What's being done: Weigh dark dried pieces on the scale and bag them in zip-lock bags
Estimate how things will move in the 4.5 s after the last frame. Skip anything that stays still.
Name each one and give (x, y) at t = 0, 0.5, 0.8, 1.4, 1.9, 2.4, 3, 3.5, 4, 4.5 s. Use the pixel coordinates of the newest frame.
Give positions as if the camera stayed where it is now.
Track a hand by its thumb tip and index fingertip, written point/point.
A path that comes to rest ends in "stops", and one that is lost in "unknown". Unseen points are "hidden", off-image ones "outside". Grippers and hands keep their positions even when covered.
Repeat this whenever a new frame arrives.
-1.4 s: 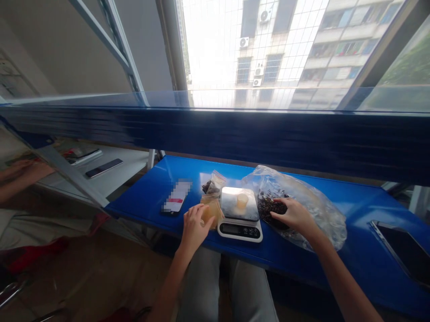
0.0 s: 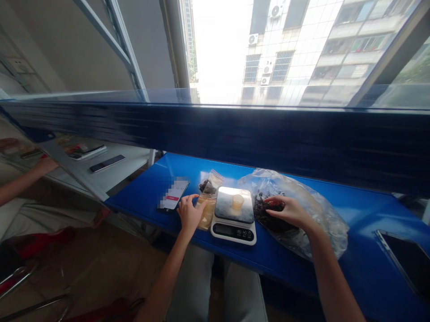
left hand: (204, 201)/(198, 197) (202, 197)/(200, 197) (203, 198)/(201, 195) (202, 218)/(211, 213) (201, 227)/(212, 211) (201, 217)/(209, 215) (196, 223)/(205, 221) (199, 215)/(209, 208) (202, 210)/(198, 199) (203, 209)/(197, 196)

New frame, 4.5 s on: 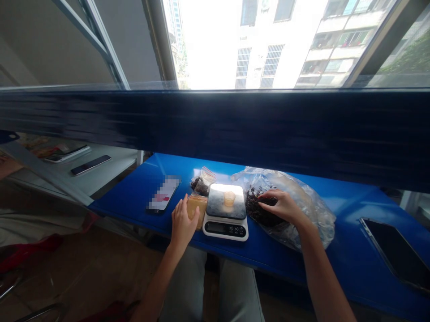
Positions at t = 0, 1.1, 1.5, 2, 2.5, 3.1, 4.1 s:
pinch of dark dried pieces: hidden (252, 192) (236, 191) (228, 196) stops
left hand: (196, 208)/(189, 195) (185, 195)/(187, 194) (184, 196)/(187, 195) (183, 196)/(185, 195) (185, 194)/(190, 193) (197, 197)/(200, 196) (195, 197)/(198, 195)
right hand: (260, 203)/(258, 201) (255, 193)/(255, 188) (238, 193)/(238, 190) (237, 195)/(234, 191) (249, 200)/(248, 194) (247, 200)/(246, 191) (249, 196)/(249, 186)

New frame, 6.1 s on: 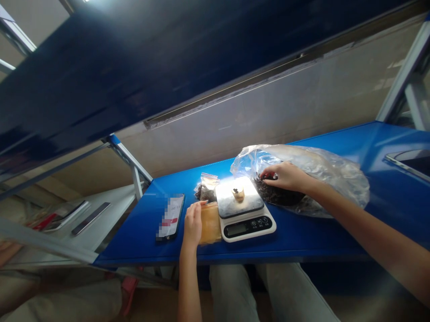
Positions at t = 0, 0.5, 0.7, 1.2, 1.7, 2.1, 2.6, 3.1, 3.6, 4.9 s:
pinch of dark dried pieces: hidden hidden hidden (259, 170) (246, 175) (239, 185) hidden hidden hidden hidden
pinch of dark dried pieces: hidden hidden hidden hidden hidden hidden hidden hidden (259, 176) (239, 188)
right hand: (265, 181)/(261, 179) (263, 177)/(258, 175) (260, 177)/(257, 175) (260, 173)/(257, 170) (250, 176)/(246, 174) (243, 187)/(235, 178) (255, 178)/(252, 171) (263, 181)/(262, 180) (262, 177)/(260, 175) (242, 188)/(238, 186)

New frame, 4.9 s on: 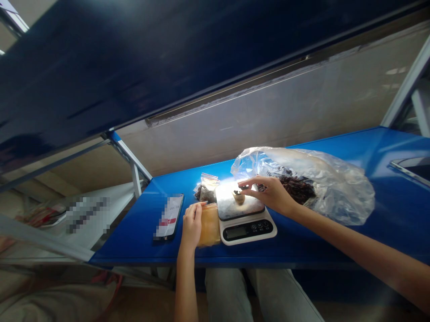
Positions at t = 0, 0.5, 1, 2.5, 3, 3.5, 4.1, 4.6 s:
pinch of dark dried pieces: hidden hidden hidden hidden (258, 178) (242, 178) (238, 184) (238, 185)
right hand: (243, 190)/(239, 187) (244, 186)/(238, 180) (262, 187)/(259, 185) (260, 189)/(258, 187) (260, 180)/(255, 178) (245, 181)/(243, 176) (242, 188)/(236, 181) (242, 188)/(236, 184)

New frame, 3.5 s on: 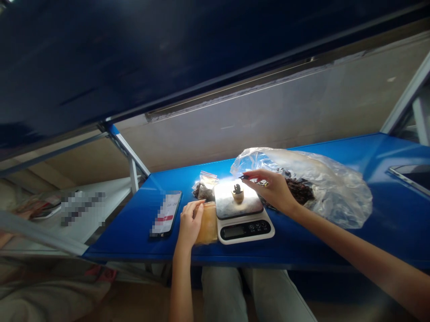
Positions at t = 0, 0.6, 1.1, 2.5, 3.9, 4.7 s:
pinch of dark dried pieces: (241, 178) (237, 184) (237, 184) (237, 189) hidden hidden
right hand: (244, 180)/(242, 176) (241, 187)/(235, 180) (241, 187)/(234, 183) (237, 195)/(233, 186) (253, 184)/(249, 175) (257, 189)/(256, 184)

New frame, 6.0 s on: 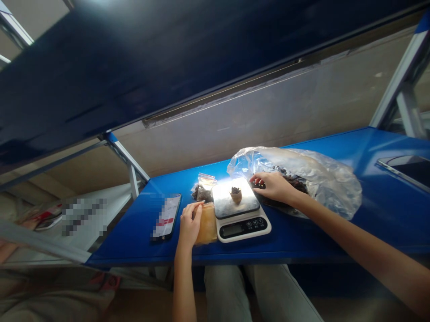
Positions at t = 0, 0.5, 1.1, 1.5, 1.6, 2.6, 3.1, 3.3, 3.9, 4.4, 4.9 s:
pinch of dark dried pieces: hidden hidden hidden hidden hidden hidden hidden (255, 184) (236, 185) stops
right hand: (254, 188)/(251, 184) (255, 187)/(249, 182) (253, 188)/(247, 180) (254, 189)/(248, 184) (254, 189)/(248, 185) (255, 191)/(252, 189) (256, 188)/(254, 188) (256, 184)/(254, 186) (240, 185)/(235, 186) (238, 192)/(232, 192) (238, 189)/(236, 185)

